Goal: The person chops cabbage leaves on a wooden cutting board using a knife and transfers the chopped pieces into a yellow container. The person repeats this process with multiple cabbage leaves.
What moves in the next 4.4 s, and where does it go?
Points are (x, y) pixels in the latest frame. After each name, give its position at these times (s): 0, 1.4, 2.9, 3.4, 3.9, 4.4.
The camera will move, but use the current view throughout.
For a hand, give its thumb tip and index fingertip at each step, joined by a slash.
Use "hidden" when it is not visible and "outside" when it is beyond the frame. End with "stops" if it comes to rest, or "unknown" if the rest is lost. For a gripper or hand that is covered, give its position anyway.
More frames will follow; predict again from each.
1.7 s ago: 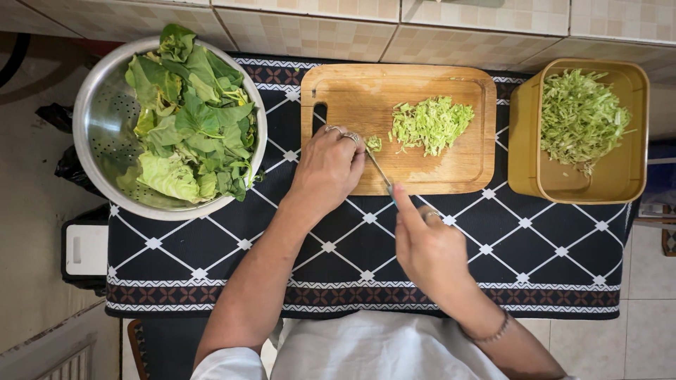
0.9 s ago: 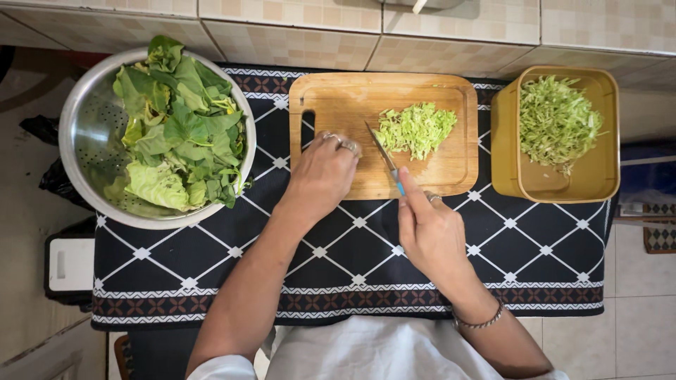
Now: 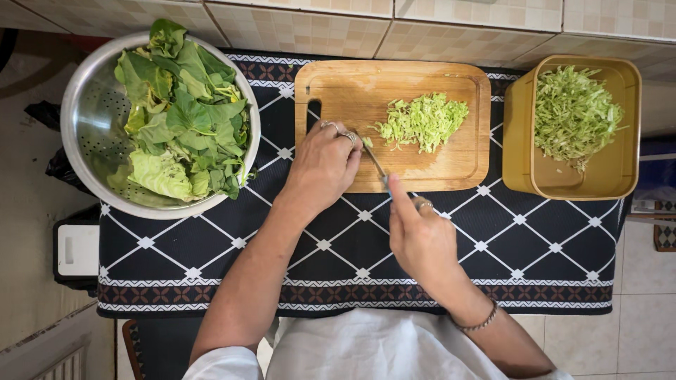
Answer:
left hand: (356, 152)/(356, 148) (349, 157)/(346, 156) (345, 159)/(342, 156) (348, 153)/(349, 149) (348, 152)/(346, 150) (346, 150)/(343, 151)

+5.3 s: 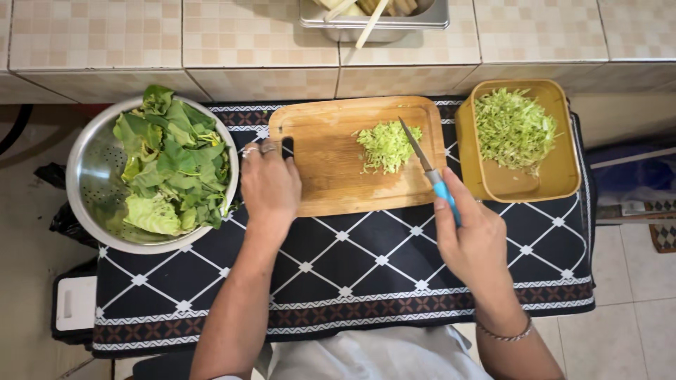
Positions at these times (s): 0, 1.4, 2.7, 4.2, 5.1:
blue-handled knife: (430, 172) (418, 204) (570, 175) (561, 179) (561, 208)
wooden cutting board: (357, 156) (362, 174) (482, 202) (463, 205) (446, 200)
pile of shredded cabbage: (388, 146) (393, 155) (543, 142) hidden hidden
left hand: (288, 159)/(272, 145) (295, 183)/(282, 169) (412, 173)/(410, 149) (394, 184)/(386, 157) (373, 185)/(364, 154)
right hand: (443, 199)/(447, 173) (430, 228)/(433, 200) (593, 190)/(588, 174) (581, 194)/(579, 177) (591, 221)/(584, 206)

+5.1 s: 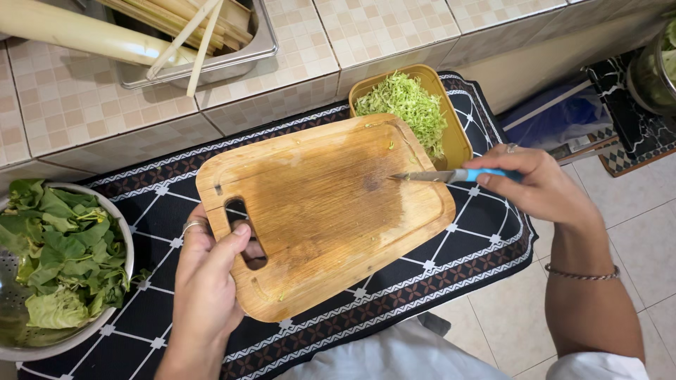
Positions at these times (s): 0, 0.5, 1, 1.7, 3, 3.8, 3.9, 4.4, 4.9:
blue-handled knife: (451, 175) (426, 159) (422, 150) (432, 125) (434, 137) (458, 155) (462, 156) (476, 167) (483, 163)
wooden cutting board: (327, 213) (325, 220) (324, 225) (318, 231) (263, 180) (264, 187) stops
left hand: (241, 230)/(229, 199) (240, 234)/(229, 204) (239, 238)/(228, 208) (231, 248)/(218, 213) (213, 205)/(167, 186) (441, 147)/(443, 137) (437, 145)/(440, 137) (413, 128)/(421, 116) (404, 136)/(401, 137)
right hand: (480, 179)/(469, 167) (450, 167)/(442, 151) (445, 158)/(438, 143) (453, 136)/(454, 123) (452, 159)/(459, 148) (474, 173)/(476, 159) (479, 176)/(480, 161) (490, 184)/(497, 167) (500, 180)/(509, 165)

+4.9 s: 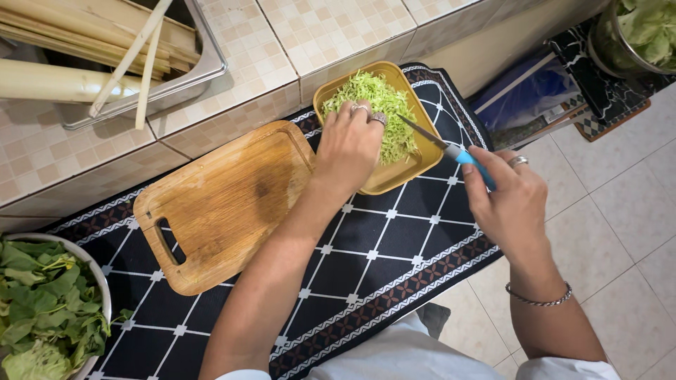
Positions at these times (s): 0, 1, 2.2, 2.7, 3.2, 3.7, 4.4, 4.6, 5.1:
blue-handled knife: (450, 149) (458, 153) (402, 105) (445, 128) (419, 142) (423, 145) (427, 149) (443, 146) (469, 130)
left hand: (372, 131)/(369, 132) (380, 129)/(381, 136) (372, 130)/(374, 128) (360, 131)/(366, 107) (355, 127)/(357, 109) (356, 119)/(353, 115) (353, 121)/(360, 97) (355, 121)/(367, 105) (178, 247)/(176, 250)
right hand: (468, 163)/(475, 148) (481, 165)/(481, 152) (417, 120)/(410, 100) (459, 150)/(464, 129) (435, 164)/(436, 145) (439, 164)/(439, 147) (445, 169)/(445, 152) (457, 171)/(459, 156) (477, 156)/(483, 155)

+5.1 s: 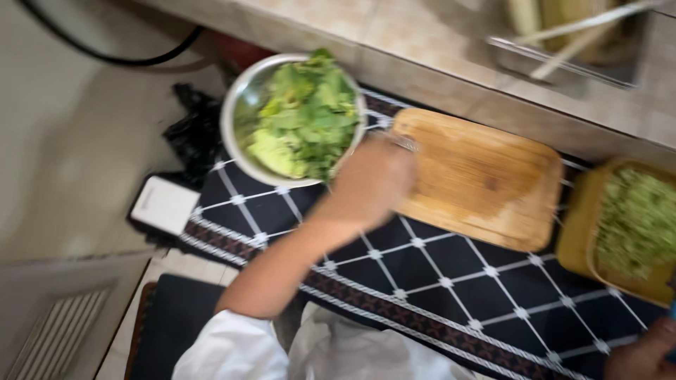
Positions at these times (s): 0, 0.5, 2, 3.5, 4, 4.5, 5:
blue-handled knife: (673, 301) (493, 205) (446, 216) (445, 207) (480, 229) (505, 211) (524, 207)
large pale cabbage leaf: (275, 154) (229, 180) (429, 176) (423, 177) (436, 180) (450, 172) (455, 171)
small cabbage leaf piece: hidden hidden hidden (400, 188) (396, 140) (389, 139) (389, 139)
left hand: (412, 174)/(403, 173) (220, 173)/(212, 173) (395, 199)/(395, 188) (392, 205)/(395, 186) (388, 155)/(391, 140) (438, 200)/(441, 189) (454, 197)/(455, 174)
right hand: (660, 327)/(659, 331) (501, 236)/(508, 223) (465, 249)/(460, 216) (480, 252)/(446, 200) (501, 263)/(496, 225) (519, 242)/(518, 212) (534, 235)/(542, 207)

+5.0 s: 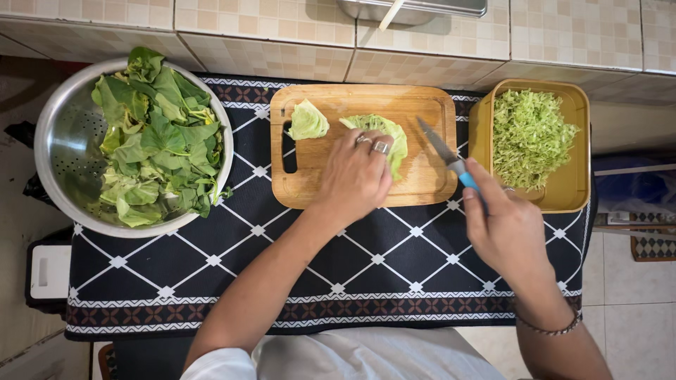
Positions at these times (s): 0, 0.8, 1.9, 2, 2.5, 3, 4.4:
blue-handled knife: (455, 165) (433, 182) (398, 179) (400, 185) (436, 234) (453, 227) (433, 189)
large pale cabbage leaf: (384, 140) (375, 151) (374, 151) (376, 153) (383, 153) (388, 145) (403, 150)
long cabbage leaf strip: hidden hidden hidden hidden (350, 132) (332, 117) (322, 105)
left hand: (388, 168)/(385, 143) (376, 175)/(368, 168) (360, 171)/(363, 148) (361, 165)/(363, 143) (362, 169)/(364, 157) (322, 118)/(319, 106) (393, 156)/(391, 153)
right hand: (468, 190)/(471, 161) (449, 208)/(446, 181) (415, 212)/(407, 176) (417, 220)/(410, 184) (454, 276)/(444, 228) (468, 256)/(467, 224) (438, 223)/(445, 191)

